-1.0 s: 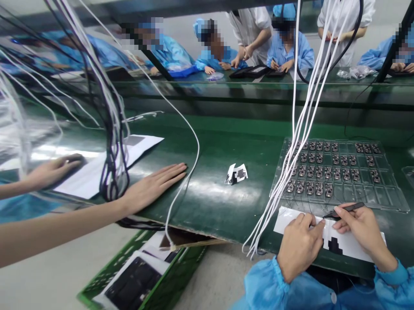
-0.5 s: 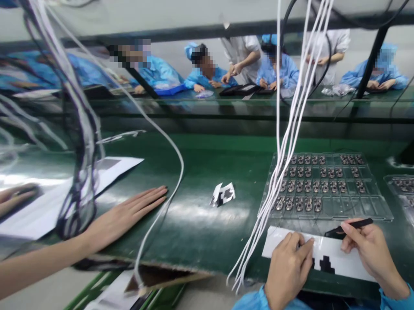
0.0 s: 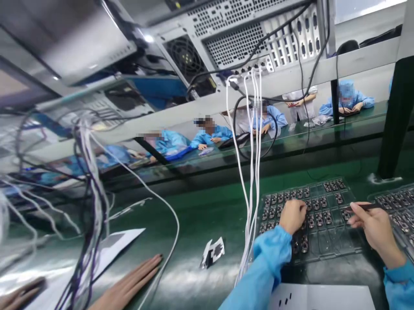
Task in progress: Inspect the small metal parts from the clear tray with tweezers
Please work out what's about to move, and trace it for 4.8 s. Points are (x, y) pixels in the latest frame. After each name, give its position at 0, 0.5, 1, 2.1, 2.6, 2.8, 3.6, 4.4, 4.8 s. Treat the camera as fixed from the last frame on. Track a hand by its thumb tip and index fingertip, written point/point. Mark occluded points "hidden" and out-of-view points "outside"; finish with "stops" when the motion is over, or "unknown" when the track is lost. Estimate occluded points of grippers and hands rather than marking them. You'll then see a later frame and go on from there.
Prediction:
black tweezers: (362, 207) (362, 204) (369, 202) (356, 240) (356, 240) (355, 242) (361, 232) (373, 229) (372, 229)
small metal part: (300, 191) (301, 186) (301, 181) (330, 243) (330, 242) (330, 243) (329, 245) (314, 190) (315, 190)
left hand: (304, 207)/(308, 209) (308, 191)/(304, 189) (300, 187)/(300, 189) (340, 256)/(337, 247) (340, 254)/(336, 249) (339, 253)/(335, 250) (335, 256)/(332, 251) (316, 190)/(315, 193) (315, 189)/(313, 192)
right hand: (350, 204)/(351, 205) (351, 199)/(347, 204) (357, 198)/(354, 202) (348, 237)/(348, 238) (346, 238)/(347, 241) (345, 242)/(346, 244) (353, 230)/(350, 227) (367, 228)/(361, 225) (365, 228)/(359, 224)

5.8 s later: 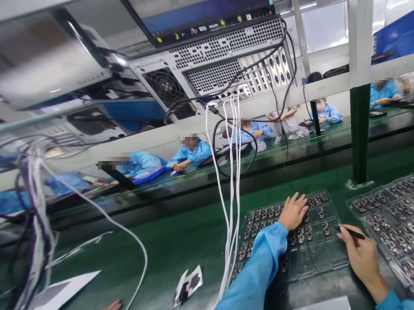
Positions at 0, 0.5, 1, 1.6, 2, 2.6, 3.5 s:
black tweezers: (350, 232) (350, 232) (355, 252) outside outside outside outside
left hand: (308, 208)/(310, 201) (306, 203)/(306, 195) outside outside outside outside outside
right hand: (344, 232)/(340, 228) (343, 233)/(341, 228) (342, 255)/(344, 251) outside outside outside outside

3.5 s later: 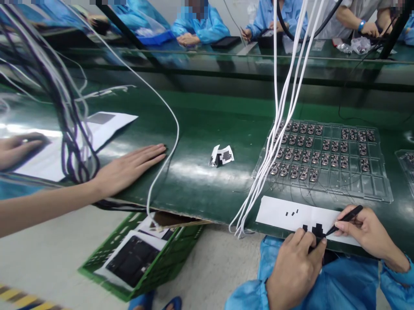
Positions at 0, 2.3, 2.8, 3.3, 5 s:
black tweezers: (344, 220) hidden hidden (390, 228) hidden
small metal part: (371, 136) (371, 136) (371, 136) (372, 147) (379, 184)
left hand: (320, 250)/(329, 242) (354, 149)/(355, 150) (363, 145)/(358, 145) (377, 142)/(372, 148) (362, 131)/(360, 138)

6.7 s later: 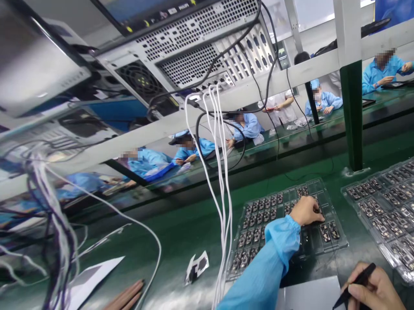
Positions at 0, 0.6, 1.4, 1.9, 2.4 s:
black tweezers: (354, 285) (355, 286) (347, 264) (349, 267) (350, 269)
small metal part: (318, 213) (317, 204) (320, 274) stops
left hand: (323, 220)/(319, 211) (315, 214)/(319, 213) (322, 283)/(322, 275) (318, 277)/(321, 274) (323, 284)/(325, 274)

